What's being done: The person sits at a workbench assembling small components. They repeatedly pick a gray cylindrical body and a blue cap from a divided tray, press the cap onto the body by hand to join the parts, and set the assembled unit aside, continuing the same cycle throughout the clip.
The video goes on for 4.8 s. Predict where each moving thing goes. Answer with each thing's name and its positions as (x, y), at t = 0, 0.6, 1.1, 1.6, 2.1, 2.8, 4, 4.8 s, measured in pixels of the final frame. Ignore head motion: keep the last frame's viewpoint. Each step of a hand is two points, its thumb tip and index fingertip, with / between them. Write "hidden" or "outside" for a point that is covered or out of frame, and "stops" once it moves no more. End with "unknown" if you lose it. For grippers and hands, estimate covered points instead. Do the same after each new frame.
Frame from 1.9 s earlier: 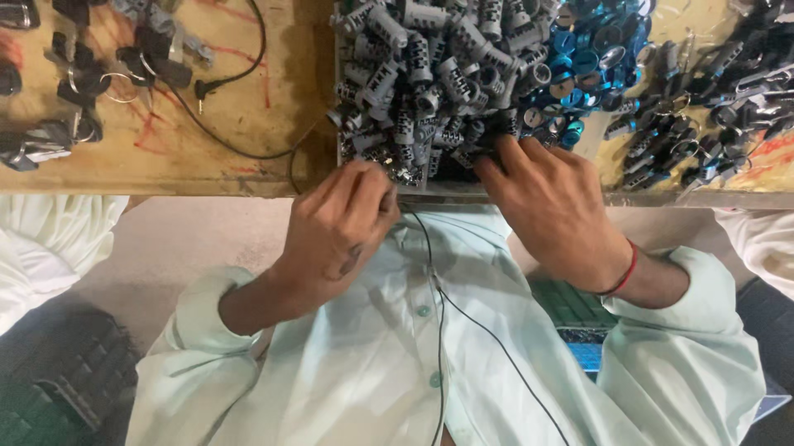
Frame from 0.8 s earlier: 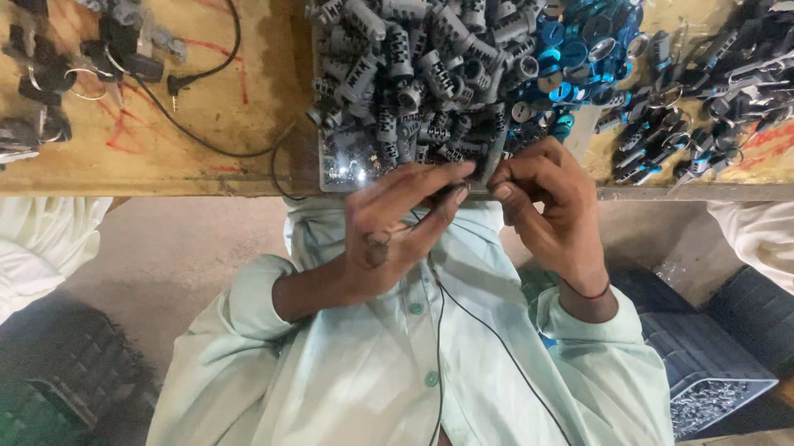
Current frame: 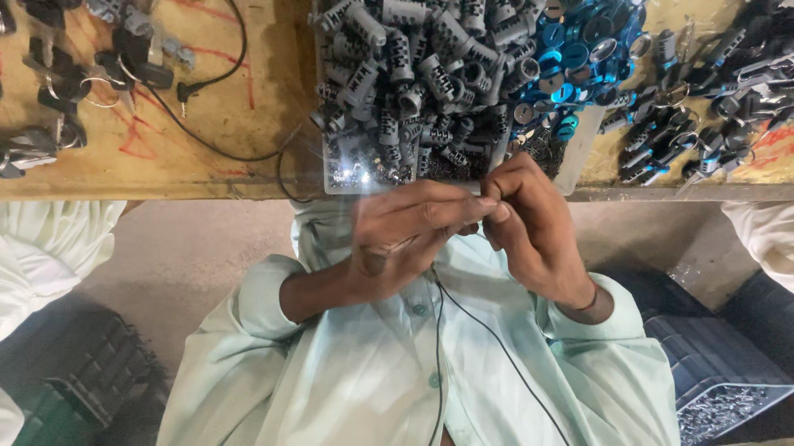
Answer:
left hand: (465, 216)/(484, 200) (463, 229)/(468, 211) (460, 225)/(463, 210) (467, 222)/(474, 210) (458, 249)/(464, 232) (457, 264)/(459, 255) (465, 233)/(457, 227) (456, 229)/(450, 227)
right hand: (496, 203)/(490, 207) (527, 190)/(540, 183) (553, 173)/(558, 163) (484, 222)/(497, 215) (479, 238)/(479, 237) (470, 170)/(482, 161) (487, 222)/(483, 203) (481, 232)/(483, 215)

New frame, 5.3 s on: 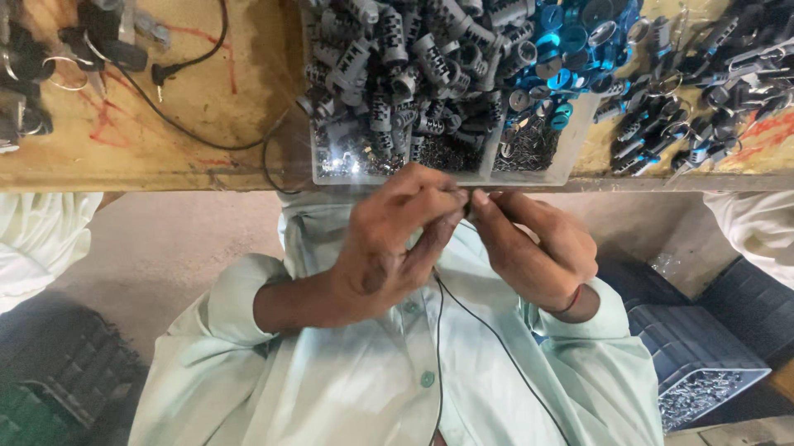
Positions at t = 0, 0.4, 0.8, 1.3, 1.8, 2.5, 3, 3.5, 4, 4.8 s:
gray slotted lock cylinder: (466, 206) (475, 210) (483, 215) (481, 217) (460, 227) hidden hidden hidden hidden hidden
blue metal cap: hidden hidden (495, 224) (494, 222) (466, 222) (484, 239) (475, 231) (497, 237) (531, 247) hidden
bunch of keys with blue-capped lock cylinders: (663, 128) (663, 128) (663, 128) (663, 128) (663, 128) (663, 128) (672, 109) (706, 215) (609, 207) (740, 94)
left hand: (459, 231)/(450, 208) (456, 238)/(464, 224) (466, 230)/(470, 224) (466, 227)/(458, 229) (455, 242)/(464, 226) (473, 249)/(490, 223) (465, 241)/(481, 217) (485, 244)/(511, 221) (499, 253)/(539, 228) (338, 199)/(343, 173)
right hand: (476, 207)/(478, 200) (564, 145)/(582, 129) (512, 229)/(505, 209) (505, 221)/(501, 209) (476, 225)/(487, 209) (691, 112)/(686, 85) (725, 85)/(724, 88) outside (569, 264)/(593, 238) (729, 205)/(732, 189)

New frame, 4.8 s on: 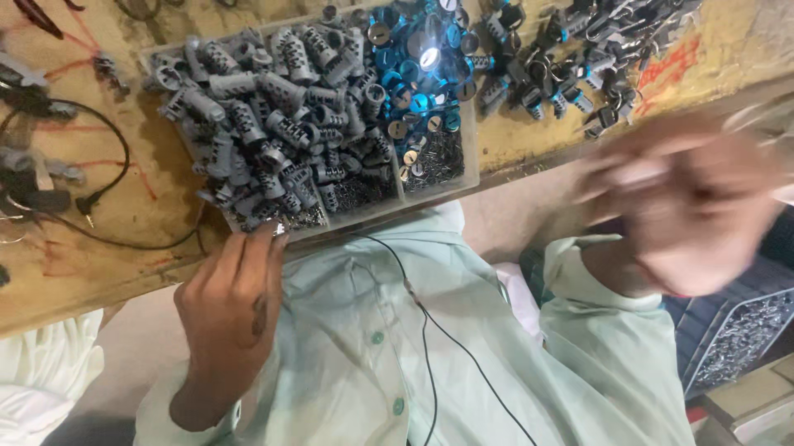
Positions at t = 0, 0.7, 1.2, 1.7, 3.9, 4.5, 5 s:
bunch of keys with blue-capped lock cylinders: (546, 72) (537, 75) (617, 56) (758, 24) hidden hidden hidden
left hand: (280, 254)/(275, 230) (278, 250)/(265, 239) (298, 260)/(302, 232) (316, 246)/(323, 221) (179, 225)/(165, 218) (200, 226)/(190, 222) (185, 221)/(169, 218)
right hand: (583, 165)/(569, 154) (548, 103)/(553, 47) (672, 64)/(648, 42) (712, 60)/(724, 49) unknown

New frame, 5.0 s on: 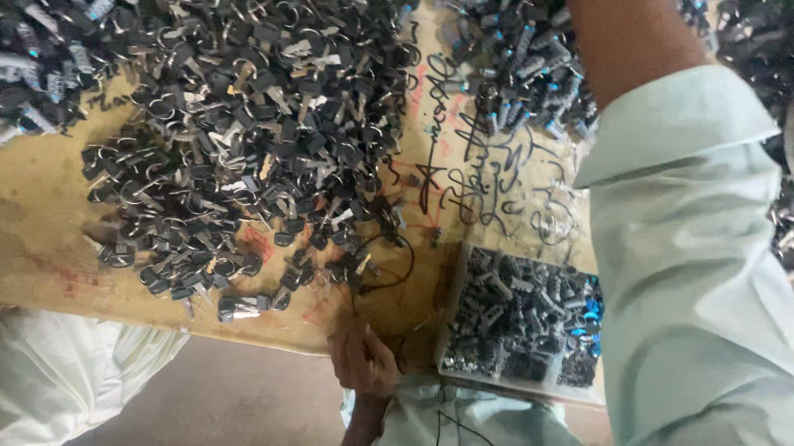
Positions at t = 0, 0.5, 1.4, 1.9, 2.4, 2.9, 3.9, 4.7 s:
left hand: (363, 325)/(360, 319) (404, 363)/(407, 355) (511, 377)/(515, 365) (510, 388)/(519, 373) (493, 383)/(500, 373) (511, 389)/(518, 379) (505, 387)/(512, 376) (529, 398)/(538, 386)
right hand: (533, 43)/(521, 33) (550, 399)/(542, 386) (532, 356)/(531, 348) (537, 378)/(537, 372) (527, 377)/(526, 368) (530, 377)/(531, 364) (536, 389)/(532, 376) (546, 398)/(540, 394)

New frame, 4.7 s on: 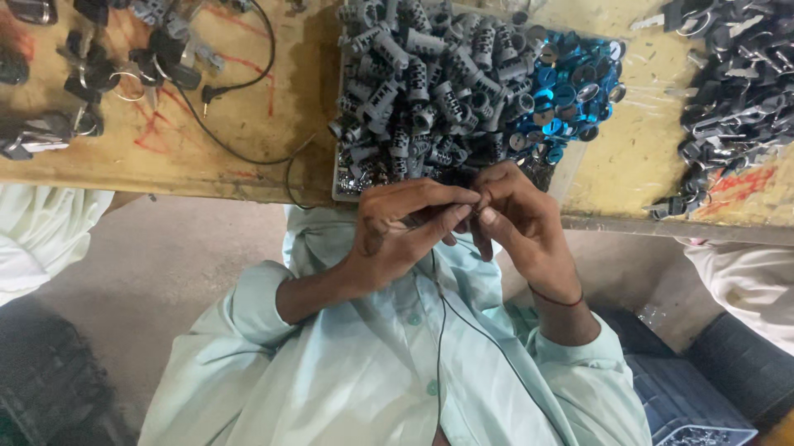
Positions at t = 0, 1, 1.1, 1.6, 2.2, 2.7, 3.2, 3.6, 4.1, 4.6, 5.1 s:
gray slotted lock cylinder: hidden hidden hidden hidden hidden hidden hidden hidden (489, 230) (478, 225) (471, 227)
left hand: (461, 212)/(473, 197) (454, 220)/(456, 208) (452, 220)/(453, 208) (450, 230)/(453, 217) (458, 235)/(461, 222) (474, 230)/(480, 219) (454, 252)/(461, 242) (449, 247)/(457, 243) (455, 231)/(462, 228) (464, 232)/(460, 229) (462, 233)/(457, 226)
right hand: (485, 212)/(480, 209) (478, 217)/(482, 198) (471, 213)/(475, 196) (531, 204)/(541, 198) (533, 197)/(538, 194) (484, 236)/(494, 226) (470, 249)/(472, 247) (470, 190)/(481, 169) (481, 238)/(499, 218) (490, 216)/(489, 207) (483, 233)/(482, 221)

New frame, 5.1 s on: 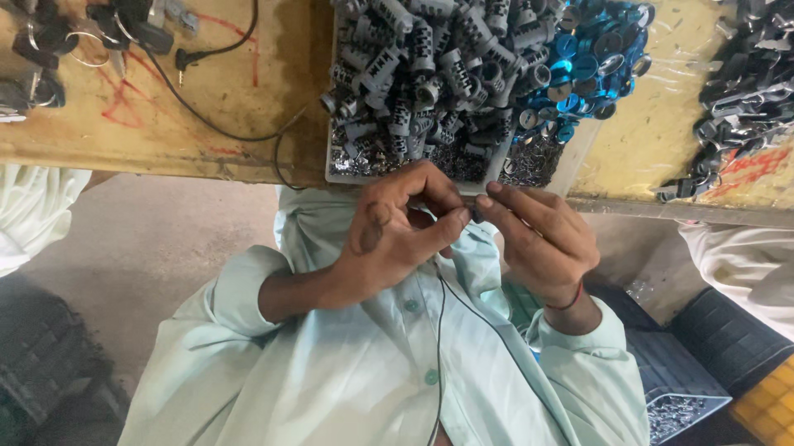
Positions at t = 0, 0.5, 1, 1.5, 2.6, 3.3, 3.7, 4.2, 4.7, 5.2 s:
blue metal cap: hidden hidden (546, 180) (490, 224) (490, 225) (482, 224) (478, 222) (487, 221) (479, 211) (473, 259)
black-headed key: hidden hidden hidden hidden (641, 92) (641, 92) (641, 92) (640, 87) (502, 213) (492, 261)
left hand: (464, 215)/(458, 207) (468, 234)/(471, 215) (472, 239)/(483, 224) (464, 232)/(474, 222) (476, 235)/(500, 212) (471, 234)/(493, 210) (468, 234)/(490, 210) (476, 228)/(494, 207) (460, 217)/(483, 192) (451, 262)/(473, 248)
right hand: (486, 215)/(486, 202) (525, 169)/(536, 162) (544, 180)/(544, 168) (504, 229)/(500, 213) (704, 163)/(726, 147) (653, 129)/(673, 120) (606, 117)/(646, 93) (629, 82)/(645, 71) (519, 226)/(514, 199) (512, 271)/(497, 218)

